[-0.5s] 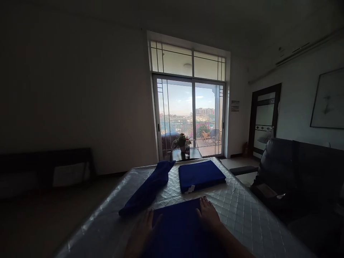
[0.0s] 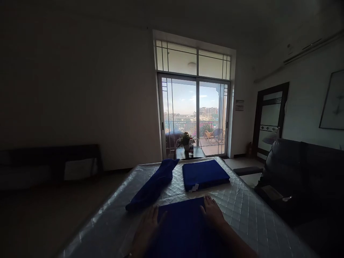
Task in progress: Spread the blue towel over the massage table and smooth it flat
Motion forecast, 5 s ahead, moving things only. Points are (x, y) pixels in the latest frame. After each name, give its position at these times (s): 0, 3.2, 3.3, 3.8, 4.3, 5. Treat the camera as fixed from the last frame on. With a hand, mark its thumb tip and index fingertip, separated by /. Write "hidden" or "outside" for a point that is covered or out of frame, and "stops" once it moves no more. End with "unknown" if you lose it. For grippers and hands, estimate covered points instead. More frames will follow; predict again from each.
folded blue towel: (183, 228) (184, 238) (184, 239) (176, 237) (181, 238) (183, 240)

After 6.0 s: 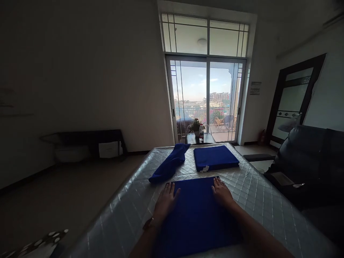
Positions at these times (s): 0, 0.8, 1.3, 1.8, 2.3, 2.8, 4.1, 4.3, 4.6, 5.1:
left hand: (179, 192)/(176, 183) (179, 191)/(174, 184) (206, 186)/(201, 179) (192, 186)/(191, 180) (181, 186)/(175, 181) (184, 185)/(178, 178) (178, 197)/(175, 188) (177, 197)/(175, 189) (200, 198)/(200, 188) (199, 202)/(195, 192)
right hand: (212, 187)/(214, 179) (212, 184)/(214, 177) (213, 184)/(215, 177) (213, 184)/(214, 177) (213, 184)/(214, 177) (213, 189)/(215, 181) (214, 192)/(215, 184) (216, 199)/(218, 188) stops

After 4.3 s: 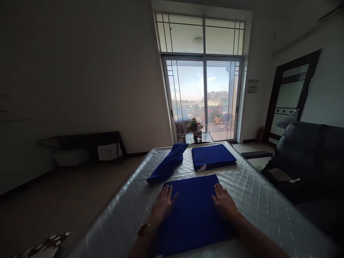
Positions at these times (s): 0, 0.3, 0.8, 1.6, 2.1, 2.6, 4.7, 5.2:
folded blue towel: (192, 207) (192, 206) (194, 207) (190, 208) (191, 208) (192, 208) (193, 209) (206, 194)
left hand: (175, 196)/(173, 188) (197, 196)/(197, 187) (196, 200)/(192, 190) (199, 206)/(192, 193) (193, 212)/(189, 199) (170, 227)/(164, 213) unknown
right hand: (213, 196)/(215, 186) (213, 196)/(215, 186) (213, 196)/(214, 186) (214, 210)/(214, 196) (216, 209)/(216, 196) (218, 214)/(217, 201) (235, 225)/(229, 226) unknown

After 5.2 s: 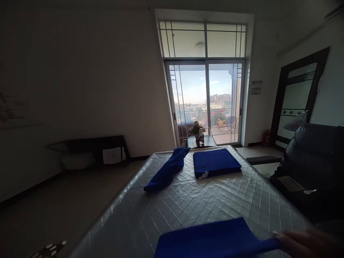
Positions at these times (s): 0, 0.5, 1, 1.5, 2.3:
folded blue towel: (207, 211) (221, 195) (214, 139) (215, 159) (213, 159)

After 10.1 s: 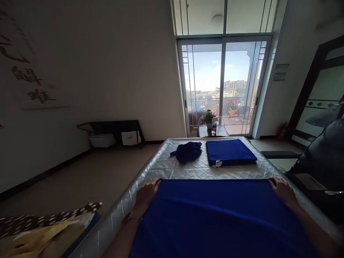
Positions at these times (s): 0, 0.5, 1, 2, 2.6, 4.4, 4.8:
blue towel: (218, 217) (209, 211) (211, 208) (209, 206) (207, 208) (212, 213) (208, 209)
left hand: (160, 181)/(159, 181) (153, 178)/(154, 177) (154, 181)/(158, 177) (198, 184)/(199, 178) (173, 185)/(177, 179) (170, 227)/(175, 208) (206, 188)/(210, 182)
right hand: (270, 181)/(269, 180) (258, 175)/(258, 175) (262, 173)/(261, 176) (211, 186)/(211, 177) (229, 183)/(230, 175) (262, 220)/(254, 201) (207, 191)/(206, 180)

